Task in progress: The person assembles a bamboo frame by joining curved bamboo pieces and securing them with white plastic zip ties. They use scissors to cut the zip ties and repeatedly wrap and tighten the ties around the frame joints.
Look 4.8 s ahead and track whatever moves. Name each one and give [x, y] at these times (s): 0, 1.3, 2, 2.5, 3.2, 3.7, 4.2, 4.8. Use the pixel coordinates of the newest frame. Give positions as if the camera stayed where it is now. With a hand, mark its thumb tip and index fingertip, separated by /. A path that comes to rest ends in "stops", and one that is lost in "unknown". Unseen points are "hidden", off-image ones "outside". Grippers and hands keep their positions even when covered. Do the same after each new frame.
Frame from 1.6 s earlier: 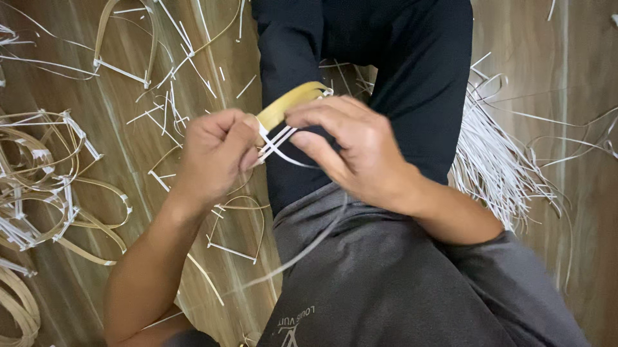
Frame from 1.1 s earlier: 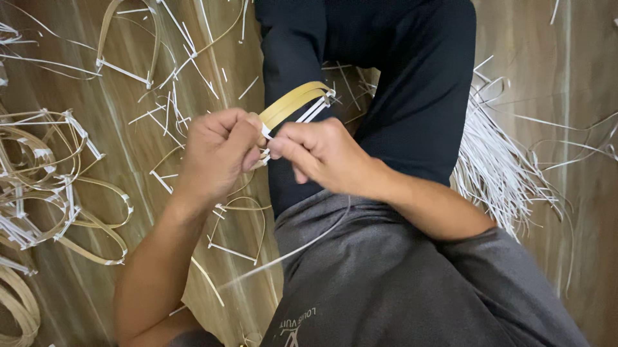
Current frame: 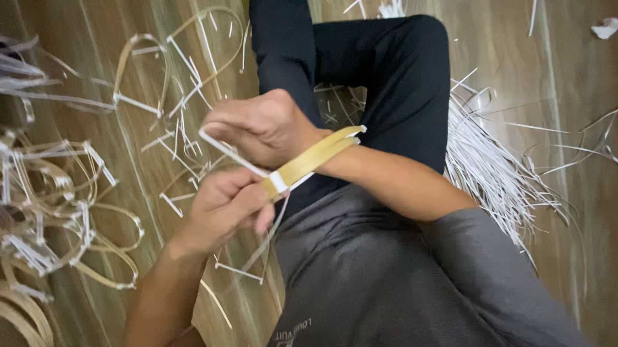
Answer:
curved bamboo frame with white crossbars: [299, 169] [148, 110] [231, 109] [175, 87] [285, 147] [286, 150] [230, 110] [164, 100]
long white plastic tie strip: [232, 154] [253, 123] [223, 105] [269, 157] [268, 158] [225, 144] [230, 157] [236, 128]
left hand: [266, 188]/[279, 199] [244, 148]/[234, 153] [202, 138]/[211, 154] [153, 103]/[160, 127] [244, 184]/[250, 193] [249, 174]/[266, 175] [278, 177]/[270, 181] [244, 145]/[236, 152]
right hand: [218, 135]/[216, 132] [283, 164]/[274, 165] [251, 170]/[243, 160] [282, 238]/[266, 204] [254, 158]/[257, 175] [242, 160]/[231, 139] [256, 176]/[253, 152] [280, 145]/[272, 156]

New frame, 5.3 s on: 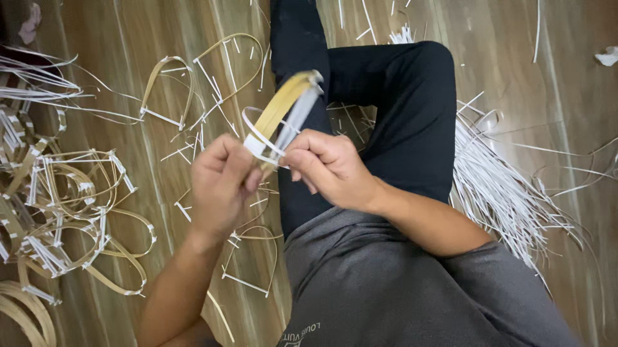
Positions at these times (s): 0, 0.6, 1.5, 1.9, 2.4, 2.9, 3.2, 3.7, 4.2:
curved bamboo frame with white crossbars: [278, 120] [249, 113] [286, 145] [284, 145] [283, 141] [275, 164] [273, 134] [278, 133] [282, 131]
long white plastic tie strip: [259, 135] [310, 140] [318, 204] [243, 143] [248, 143] [230, 130] [199, 108] [238, 118] [208, 138]
left hand: [243, 151]/[245, 167] [220, 127]/[217, 145] [257, 159]/[259, 172] [256, 159]/[260, 170] [252, 154]/[264, 162] [262, 163]/[273, 168] [238, 138]/[249, 144] [244, 137]/[256, 142] [262, 135]/[265, 128]
right hand: [294, 156]/[286, 164] [295, 206]/[294, 182] [276, 170]/[281, 182] [237, 131]/[232, 129] [262, 157]/[246, 138] [237, 139]/[233, 130] [263, 139]/[259, 138] [277, 158]/[276, 153] [275, 151]/[271, 148]

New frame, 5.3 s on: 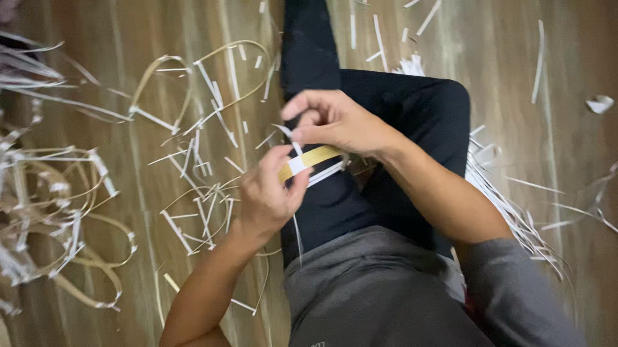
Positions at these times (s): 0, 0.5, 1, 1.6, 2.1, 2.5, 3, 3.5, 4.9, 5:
curved bamboo frame with white crossbars: [309, 164] [306, 167] [307, 171] [297, 174] [299, 158] [306, 163] [302, 174] [300, 165] [314, 171] [314, 172]
long white plastic tie strip: [295, 145] [325, 107] [301, 124] [311, 108] [321, 183] [332, 104] [349, 145] [329, 147] [304, 167] [306, 161]
left hand: [308, 167]/[283, 146] [302, 170]/[290, 157] [308, 175]/[283, 161] [306, 171]/[296, 157] [292, 167]/[284, 153] [302, 171]/[295, 158] [305, 172]/[301, 161] [306, 173]/[298, 157] [285, 172]/[288, 182] [286, 173]/[290, 177]
right hand: [295, 136]/[285, 119] [318, 135]/[322, 123] [294, 147]/[287, 117] [302, 161]/[315, 109] [305, 199]/[312, 183] [340, 156]/[388, 104] [318, 164]/[324, 124] [322, 180]/[337, 151] [300, 207]/[319, 204] [300, 197]/[316, 198]

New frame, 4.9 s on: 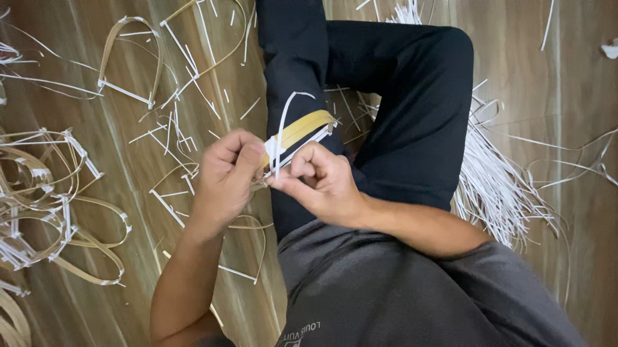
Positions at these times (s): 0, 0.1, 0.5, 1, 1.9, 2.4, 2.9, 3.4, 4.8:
curved bamboo frame with white crossbars: [292, 138] [292, 139] [289, 141] [300, 157] [282, 140] [296, 156] [282, 152] [270, 165] [313, 204]
long white plastic tie strip: [280, 135] [282, 127] [347, 101] [278, 227] [245, 80] [290, 126] [348, 160] [360, 223] [321, 275]
left hand: [258, 142]/[264, 153] [259, 143]/[265, 147] [273, 158]/[261, 141] [284, 165]/[273, 152] [256, 163]/[243, 146] [280, 166]/[269, 155] [267, 169]/[253, 159] [264, 185]/[245, 180] [314, 213]/[298, 195]
right hand: [279, 179]/[300, 176] [279, 169]/[296, 169] [278, 174]/[287, 173] [279, 113]/[279, 87] [272, 183]/[255, 148] [331, 221]/[321, 185] [380, 242]/[378, 203] [517, 209]/[590, 142] [355, 188]/[349, 190]

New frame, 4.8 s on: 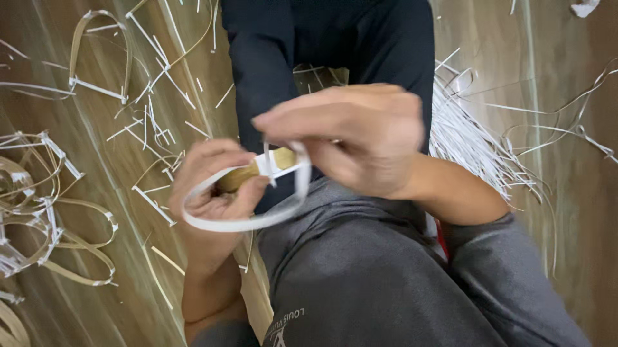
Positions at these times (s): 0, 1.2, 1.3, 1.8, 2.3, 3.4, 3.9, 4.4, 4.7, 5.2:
curved bamboo frame with white crossbars: [261, 167] [265, 171] [266, 172] [272, 156] [271, 155] [270, 154] [274, 163] [277, 168] [273, 180] [273, 190]
long white plastic tie strip: [251, 224] [324, 125] [316, 121] [317, 309] [310, 324] [322, 306] [350, 294] [319, 321] [347, 323] [324, 339]
left hand: [264, 176]/[243, 157] [270, 172]/[262, 155] [273, 173]/[263, 155] [253, 171]/[249, 156] [256, 172]/[246, 156] [258, 170]/[245, 154] [262, 177]/[252, 161] [261, 182]/[252, 164] [266, 191]/[260, 173] [274, 193]/[268, 176]
right hand: [286, 136]/[271, 134] [260, 130]/[258, 71] [260, 144]/[251, 87] [271, 181]/[268, 163] [274, 172]/[266, 151] [274, 181]/[277, 167] [277, 183]/[280, 168] [291, 190]/[284, 186] [282, 191]/[283, 170] [293, 178]/[272, 147]

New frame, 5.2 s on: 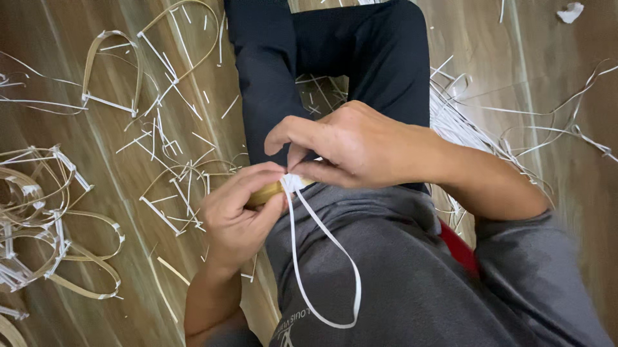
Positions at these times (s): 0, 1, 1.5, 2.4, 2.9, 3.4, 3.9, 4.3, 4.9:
curved bamboo frame with white crossbars: [283, 187] [293, 190] [297, 199] [296, 169] [306, 165] [301, 153] [298, 155] [275, 168] [298, 164]
long white plastic tie strip: [338, 324] [318, 328] [324, 280] [290, 130] [297, 141] [286, 137] [283, 133] [278, 133] [282, 140]
left hand: [283, 190]/[278, 173] [293, 195]/[286, 177] [306, 202]/[296, 185] [291, 176]/[283, 160] [297, 171]/[288, 157] [292, 160]/[281, 143] [293, 163]/[283, 145] [288, 163]/[283, 148] [290, 171]/[281, 156]
right hand: [303, 172]/[283, 142] [303, 178]/[283, 144] [318, 187]/[299, 165] [316, 171]/[303, 126] [322, 104]/[315, 71] [341, 218]/[325, 191] [350, 133]/[359, 74] [298, 162]/[279, 145] [334, 182]/[314, 172]

